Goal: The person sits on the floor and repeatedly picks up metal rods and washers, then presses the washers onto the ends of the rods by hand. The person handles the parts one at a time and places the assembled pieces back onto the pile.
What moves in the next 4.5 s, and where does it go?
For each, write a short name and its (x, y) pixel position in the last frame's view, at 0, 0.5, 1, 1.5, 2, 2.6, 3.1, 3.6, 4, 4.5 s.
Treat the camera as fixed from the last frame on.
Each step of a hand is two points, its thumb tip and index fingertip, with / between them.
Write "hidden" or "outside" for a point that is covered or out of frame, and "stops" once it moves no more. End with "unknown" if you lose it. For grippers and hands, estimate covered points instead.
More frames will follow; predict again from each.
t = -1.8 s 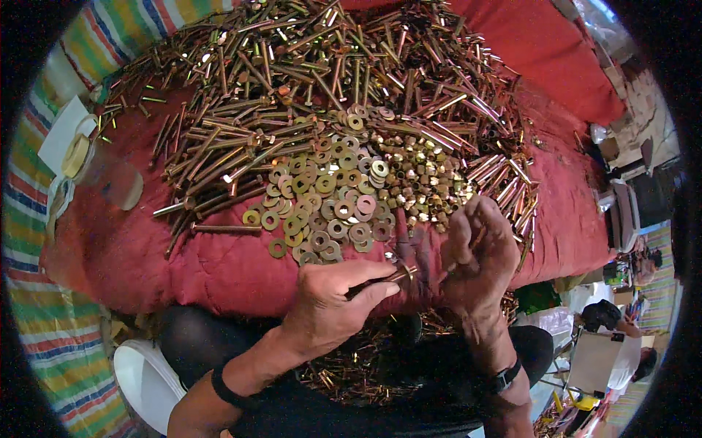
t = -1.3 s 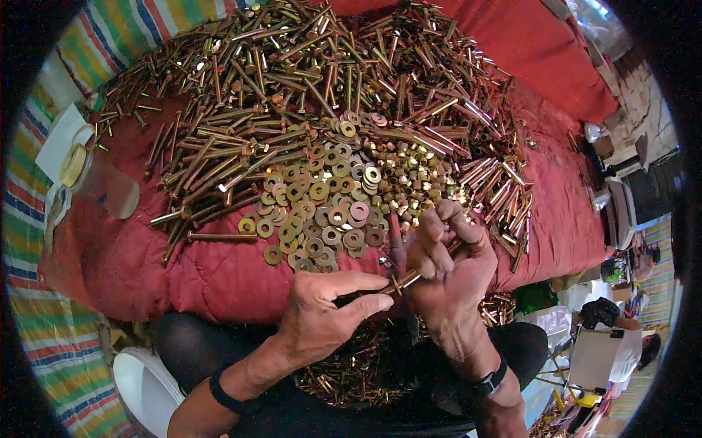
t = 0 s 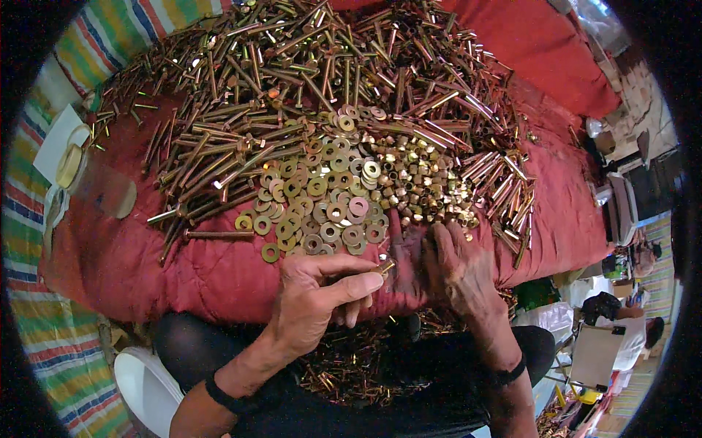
long brass hex bolt: (360, 283) (362, 283) (367, 309) (375, 309) (375, 297) (374, 298) (374, 298) (373, 299) hidden hidden
brass sleeve tube: (349, 290) (349, 290) (353, 312) (354, 307) (355, 301) (355, 301) (352, 300) (352, 300) hidden hidden
brass cone nut: hidden (423, 267) (414, 299) (415, 300) (417, 288) (416, 291) (414, 292) (411, 295) hidden hidden
left hand: (376, 278)/(380, 275) (379, 277)/(383, 281) (387, 296)/(387, 316) (393, 301)/(390, 315) (395, 303)/(389, 294) (395, 304)/(390, 298) (393, 303)/(391, 300) (396, 301)/(395, 299) (288, 250)/(301, 236) (240, 238)/(250, 217)
right hand: (438, 250)/(438, 225) (425, 280)/(422, 254) (418, 314)/(415, 289) (417, 316)/(416, 289) (442, 277)/(430, 289) (425, 288)/(427, 280) (418, 298)/(424, 279) (408, 302)/(413, 290) (486, 207)/(488, 189) (482, 181)/(470, 153)

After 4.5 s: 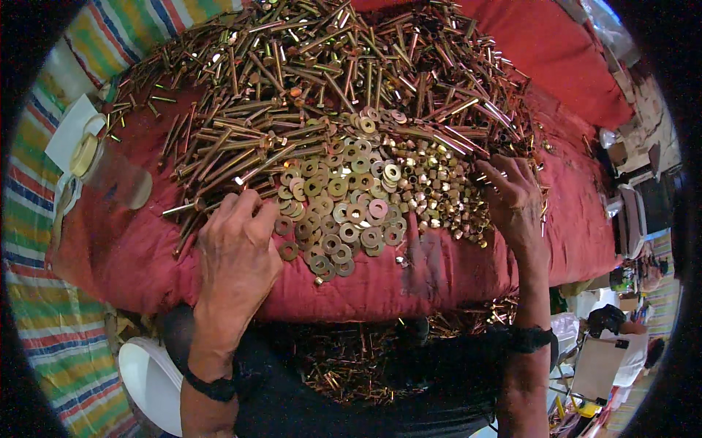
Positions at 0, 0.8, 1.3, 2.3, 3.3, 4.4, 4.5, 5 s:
long brass hex bolt: hidden (309, 261) (347, 276) (373, 289) (375, 310) (382, 276) (375, 273) (372, 294)
flat brass washer: (378, 208) (381, 209) (400, 235) (401, 282) hidden hidden hidden hidden
brass sleeve tube: hidden (399, 232) (424, 243) hidden hidden hidden hidden (391, 288)
left hand: (258, 234)/(269, 214) (321, 221)/(340, 217) (363, 256)/(373, 249) (390, 292)/(388, 279) (378, 254)/(414, 289) (383, 275)/(388, 254) (382, 274)/(384, 255) (374, 289)/(381, 278)
right hand: (498, 188)/(487, 161) (399, 247)/(397, 220) (407, 243)/(411, 229) (424, 296)/(412, 250) (416, 311)/(409, 285) (435, 238)/(437, 216) (434, 241)/(436, 214) (385, 297)/(393, 275)

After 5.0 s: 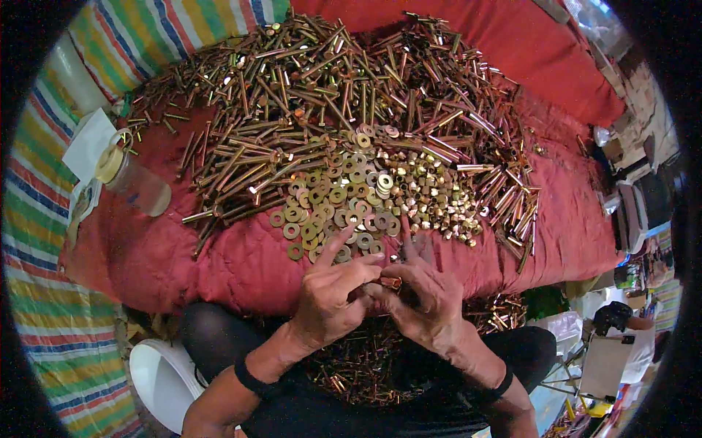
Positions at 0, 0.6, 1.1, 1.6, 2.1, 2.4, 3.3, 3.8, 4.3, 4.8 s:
long brass hex bolt: (367, 285) (366, 287) (352, 261) (370, 273) (368, 271) (364, 265) (370, 299) (385, 291) stops
brass sleeve tube: (386, 283) (385, 288) (349, 264) (365, 275) (363, 273) (359, 267) (361, 301) (379, 293) stops
brass cone nut: hidden hidden hidden hidden hidden (407, 243) (416, 289) (422, 281) stops
left hand: (372, 285)/(377, 273) (356, 285)/(374, 277) (358, 260)/(372, 242) (382, 276)/(384, 266) (383, 270)/(382, 267) (377, 264)/(378, 260) (386, 288)/(385, 308) (399, 300)/(388, 288) (397, 293)/(395, 303) (400, 302)/(393, 290)
right hand: (381, 291)/(387, 270) (369, 288)/(377, 275) (431, 243)/(431, 224) (427, 247)/(432, 236) (420, 251)/(419, 224) (416, 253)/(409, 226) (419, 302)/(416, 277) (423, 295)/(421, 270) (423, 296)/(423, 278) (438, 265)/(423, 268)

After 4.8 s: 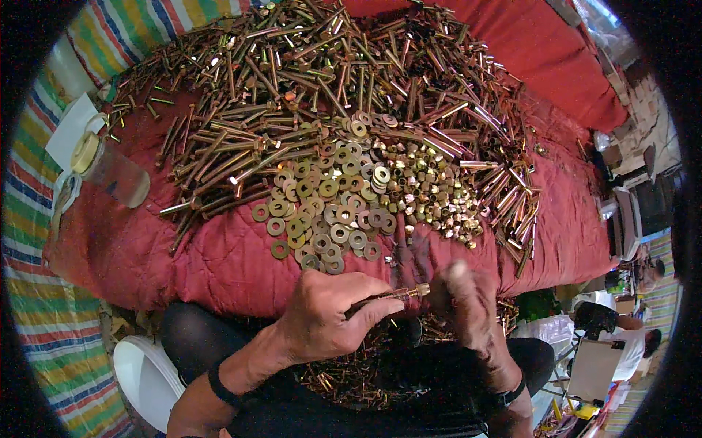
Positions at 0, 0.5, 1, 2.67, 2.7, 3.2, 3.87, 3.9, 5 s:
long brass hex bolt: (380, 298) (375, 298) (375, 297) (356, 349) (356, 349) hidden hidden hidden hidden
long brass hex bolt: (260, 164) (260, 164) (260, 164) (260, 164) (260, 164) (261, 175) (283, 181) (281, 181) (366, 264)
flat brass washer: hidden hidden hidden (372, 252) (372, 252) (372, 252) (376, 252) (376, 251) (415, 256)
brass sleeve tube: (371, 300) (367, 299) (364, 298) (352, 346) (352, 346) hidden hidden hidden hidden
brass cone nut: (422, 289) (421, 291) (418, 290) (376, 364) (376, 364) hidden hidden hidden hidden
left hand: (395, 309)/(388, 296) (394, 310)/(386, 300) (394, 303)/(388, 298) (359, 301)/(357, 289) (329, 265)/(332, 252) (243, 186)/(249, 155) (274, 192)/(276, 179) (275, 193)/(276, 180) (361, 275)/(376, 255)
right hand: (439, 271)/(421, 272) (420, 302)/(422, 280) (417, 306)/(422, 273) (481, 209)/(486, 188) (488, 202)/(493, 180) (487, 182)/(482, 168) (385, 262)/(387, 245) (387, 259)/(389, 244) (422, 273)/(417, 260)

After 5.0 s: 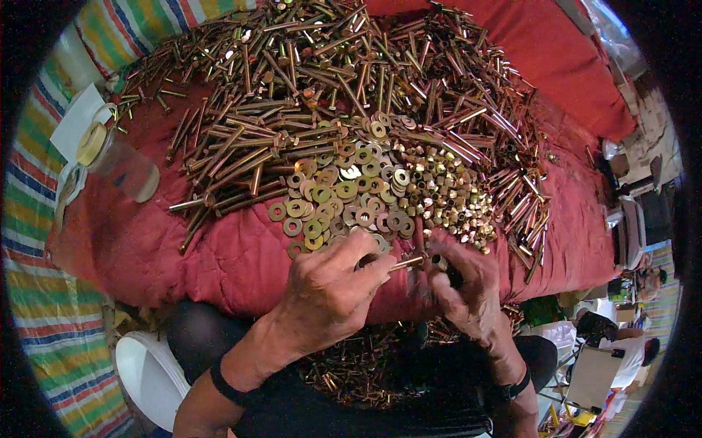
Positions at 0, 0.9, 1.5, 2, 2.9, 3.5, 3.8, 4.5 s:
long brass hex bolt: (386, 268) (386, 284) (391, 307) (384, 282) (376, 283) (382, 303) (389, 293) (385, 284)
flat brass washer: (434, 261) (412, 283) hidden hidden hidden hidden hidden hidden
brass sleeve tube: (452, 274) (451, 284) (384, 308) (373, 284) (365, 286) (369, 305) (373, 295) (370, 285)
brass cone nut: hidden hidden hidden hidden (432, 244) (427, 295) (432, 287) (427, 276)
left hand: (378, 278)/(395, 259) (386, 299)/(391, 280) (401, 279)/(417, 292) (396, 291)/(398, 279) (395, 275)/(391, 285) (404, 291)/(398, 313) (410, 300)/(399, 292) (404, 292)/(395, 283)
right hand: (437, 277)/(433, 264) (439, 297)/(434, 266) (432, 297)/(427, 263) (429, 258)/(427, 227) (445, 261)/(443, 241) (431, 313)/(429, 287) (433, 298)/(433, 284) (461, 263)/(448, 286)

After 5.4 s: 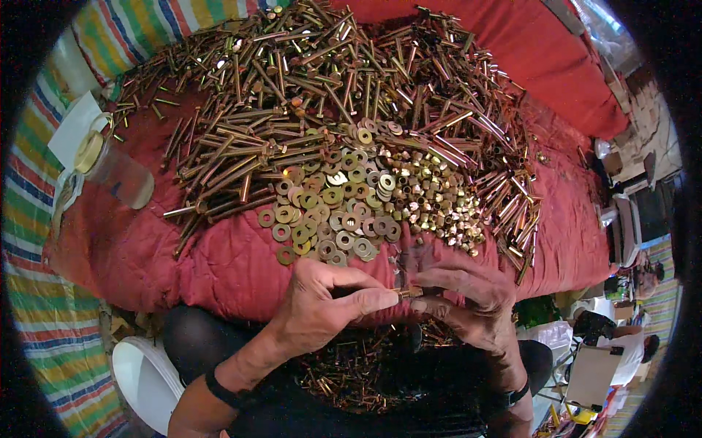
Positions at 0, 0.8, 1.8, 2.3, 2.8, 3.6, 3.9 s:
long brass hex bolt: hidden hidden hidden (263, 171) (277, 222) (354, 272) (362, 267)
flat brass washer: hidden hidden (384, 226) (384, 226) (374, 226) (388, 259) (388, 262)
brass sleeve tube: hidden hidden (503, 221) (478, 225) (398, 234) (407, 282) (451, 252)
left hand: (385, 300)/(382, 298) (389, 297)/(387, 298) (247, 188)/(251, 174) (271, 170)/(272, 153) (279, 186)/(301, 182) (370, 271)/(373, 260) (377, 272)/(374, 254)
right hand: (417, 303)/(420, 279) (406, 313)/(411, 286) (510, 234)/(511, 226) (489, 231)/(469, 217) (392, 240)/(393, 223) (398, 279)/(395, 263) (465, 218)/(440, 225)

